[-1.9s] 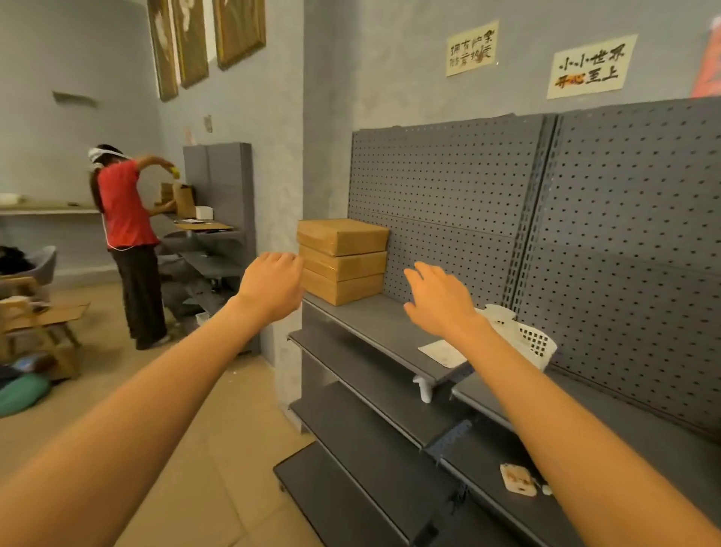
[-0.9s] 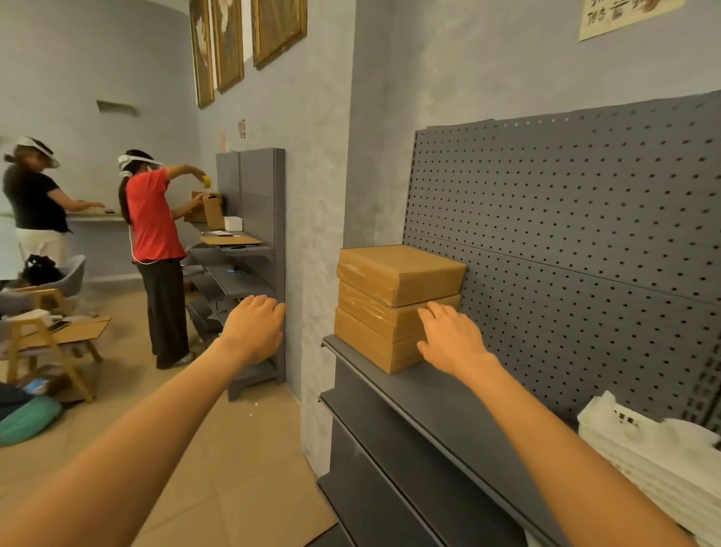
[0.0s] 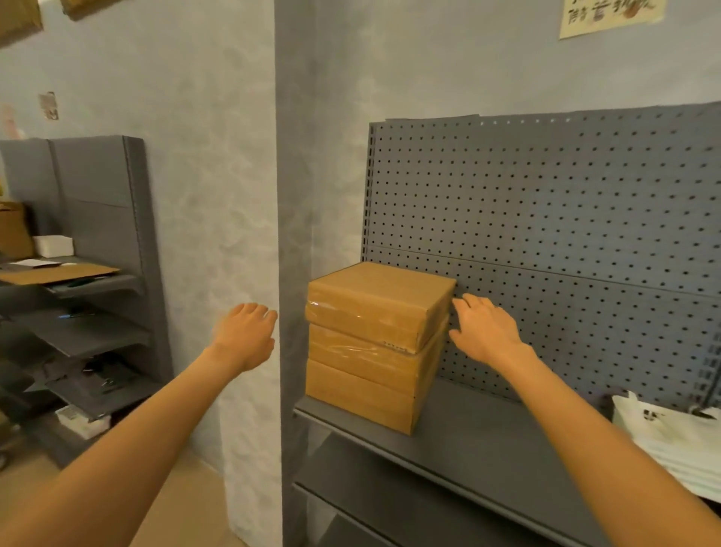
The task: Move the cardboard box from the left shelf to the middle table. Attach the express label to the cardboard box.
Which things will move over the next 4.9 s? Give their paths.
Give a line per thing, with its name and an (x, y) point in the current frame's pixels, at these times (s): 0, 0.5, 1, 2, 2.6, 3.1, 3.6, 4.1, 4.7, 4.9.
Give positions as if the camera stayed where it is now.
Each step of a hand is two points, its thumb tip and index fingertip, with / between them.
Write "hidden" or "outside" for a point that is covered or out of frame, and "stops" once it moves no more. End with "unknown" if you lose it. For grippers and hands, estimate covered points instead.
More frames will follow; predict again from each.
flat brown cardboard box: (381, 301) (381, 301) (382, 301) (487, 266) (556, 330) (524, 405) (519, 421) stops
left hand: (275, 329)/(273, 309) (315, 263)/(309, 247) (346, 275)/(341, 286) (427, 265)/(425, 252) (504, 326)/(479, 312) (485, 387)/(466, 384) (481, 395)/(460, 395) (496, 384)/(478, 353) (586, 418)/(590, 409) (586, 418)/(590, 409)
right hand: (451, 324)/(456, 299) (446, 283)/(458, 265) (418, 283)/(428, 304) (544, 289)/(558, 287) (630, 352)/(629, 352) (580, 421)/(586, 420) (574, 431)/(576, 440) (604, 432)/(612, 444) (716, 546)/outside outside

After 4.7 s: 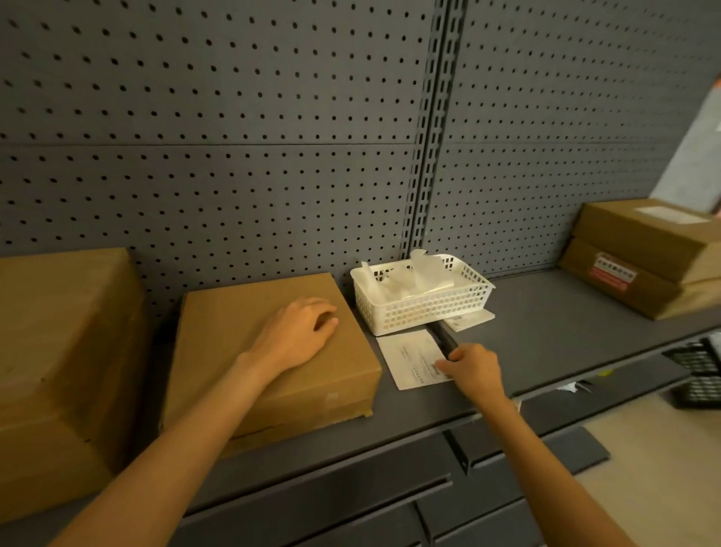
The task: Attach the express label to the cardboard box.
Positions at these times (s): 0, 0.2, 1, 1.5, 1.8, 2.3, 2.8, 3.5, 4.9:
white printed express label: (412, 359) (416, 358) (396, 290) (377, 275) (374, 276) (372, 278) (368, 287) (337, 300) (400, 262)
left hand: (337, 315)/(337, 300) (337, 315)/(337, 300) (328, 300)/(335, 298) (332, 309)/(334, 309) (331, 310)/(337, 309) (331, 316)/(335, 315) (332, 312)/(337, 313) (342, 316)/(344, 318) (320, 258)/(325, 261)
right hand: (439, 363)/(454, 376) (445, 364)/(452, 373) (423, 301)/(421, 311) (401, 289)/(394, 293) (398, 289)/(392, 293) (396, 291)/(389, 294) (393, 299)/(392, 302) (343, 315)/(343, 309) (433, 264)/(425, 272)

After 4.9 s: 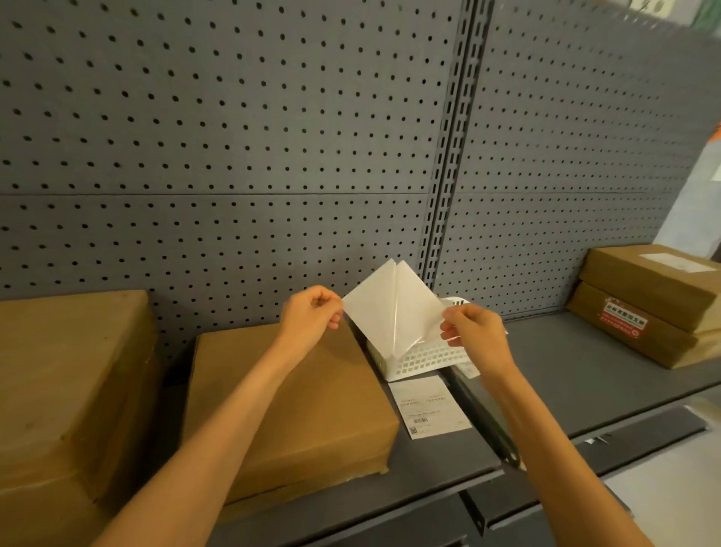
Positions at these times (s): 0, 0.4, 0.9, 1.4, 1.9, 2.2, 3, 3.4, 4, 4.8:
white printed express label: (417, 310) (474, 288) (509, 289) (513, 290) (500, 286) (449, 282) (359, 290) (328, 295) (286, 332) (289, 354)
translucent label backing paper: (371, 308) (412, 288) (413, 300) (406, 307) (401, 314) stops
left hand: (337, 304)/(341, 306) (372, 288)/(379, 292) (376, 300)/(380, 307) (392, 306)/(387, 317) (391, 287)/(395, 290) (431, 284)/(427, 279) (330, 277)/(332, 278) (303, 291)/(305, 289) (259, 339)/(258, 331) (257, 368)/(256, 357)
right hand: (449, 312)/(441, 319) (512, 293)/(504, 300) (549, 284)/(540, 287) (538, 280)/(532, 284) (516, 270)/(512, 274) (468, 265)/(463, 269) (381, 284)/(380, 287) (347, 298)/(355, 297) (303, 340)/(306, 348) (309, 353)/(315, 367)

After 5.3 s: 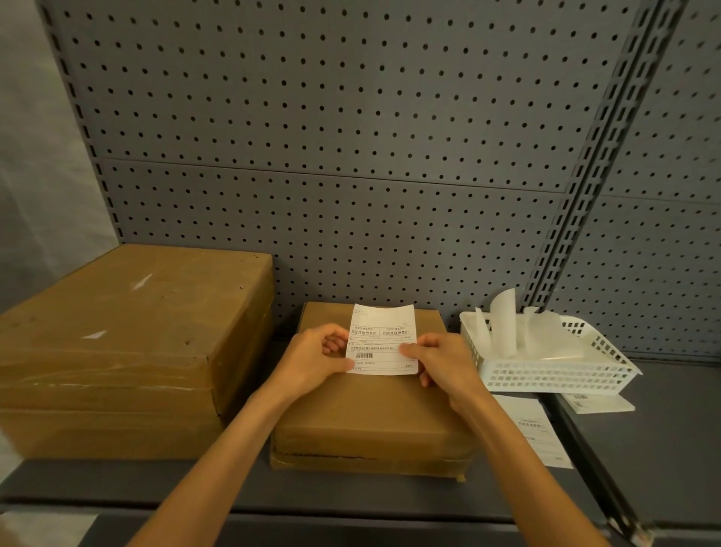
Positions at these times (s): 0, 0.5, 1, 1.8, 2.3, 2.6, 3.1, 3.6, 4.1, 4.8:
left hand: (355, 362)/(356, 339) (356, 357)/(350, 336) (352, 341)/(342, 324) (350, 317)/(346, 310) (358, 342)/(360, 318) (364, 348)/(360, 321) (364, 348)/(364, 320) (369, 346)/(368, 324) (374, 346)/(376, 319) (407, 351)/(405, 321)
right hand: (402, 342)/(405, 356) (401, 341)/(405, 356) (400, 341)/(404, 355) (400, 343)/(403, 355) (400, 342)/(402, 354) (403, 338)/(400, 347) (403, 347)/(406, 344) (405, 348)/(410, 334) (432, 331)/(430, 330) (436, 344)/(424, 324)

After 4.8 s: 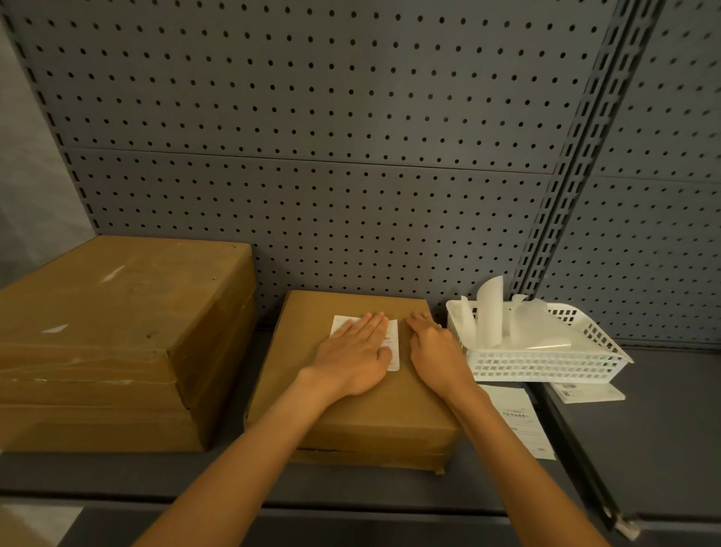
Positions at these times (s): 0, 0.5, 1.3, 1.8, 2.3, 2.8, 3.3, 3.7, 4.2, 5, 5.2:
left hand: (386, 341)/(387, 310) (335, 327)/(334, 301) (327, 330)/(330, 304) (336, 343)/(342, 311) (338, 343)/(342, 312) (336, 345)/(341, 312) (336, 360)/(344, 319) (327, 338)/(331, 308) (352, 340)/(357, 314) (333, 334)/(335, 308) (336, 335)/(337, 309)
right hand: (418, 333)/(408, 314) (420, 331)/(407, 316) (379, 342)/(385, 314) (387, 344)/(392, 315) (381, 378)/(395, 323) (355, 353)/(356, 322) (391, 355)/(387, 324) (392, 352)/(387, 324) (391, 354)/(387, 325) (366, 346)/(369, 318) (404, 348)/(406, 322)

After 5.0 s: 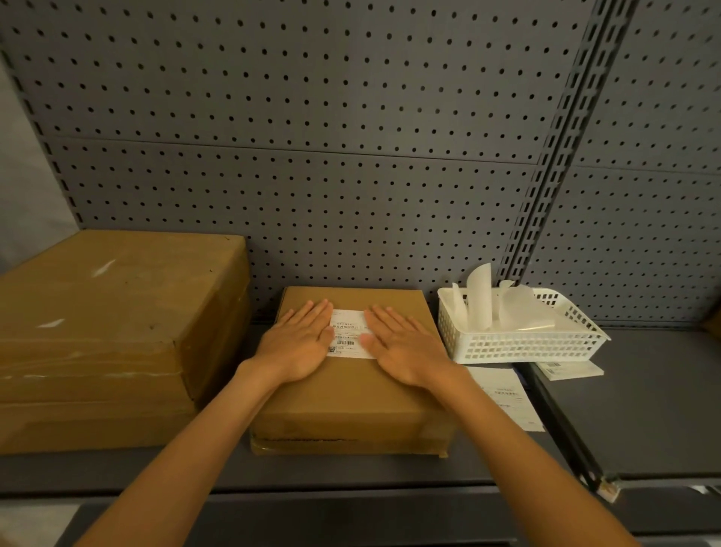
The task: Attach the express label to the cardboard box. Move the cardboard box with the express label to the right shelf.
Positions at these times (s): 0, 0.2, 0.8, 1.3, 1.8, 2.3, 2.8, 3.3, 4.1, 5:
flat brown cardboard box: (353, 368) (353, 368) (353, 368) (353, 368) (353, 368) (357, 369) (356, 372) (369, 347) outside hidden
white printed express label: (355, 334) (355, 334) (355, 334) (355, 334) (355, 334) (362, 338) (362, 342) (375, 330) hidden hidden
left hand: (332, 323)/(332, 298) (335, 324)/(333, 299) (345, 342)/(348, 309) (339, 337)/(341, 309) (329, 335)/(322, 305) (297, 339)/(267, 323) (298, 366)/(284, 368) (299, 371)/(287, 340) outside unknown
right hand: (365, 333)/(366, 306) (401, 334)/(402, 309) (400, 334)/(401, 309) (378, 343)/(383, 316) (411, 342)/(419, 319) (424, 349)/(442, 339) (421, 375)/(427, 380) (439, 394)/(447, 374) unknown

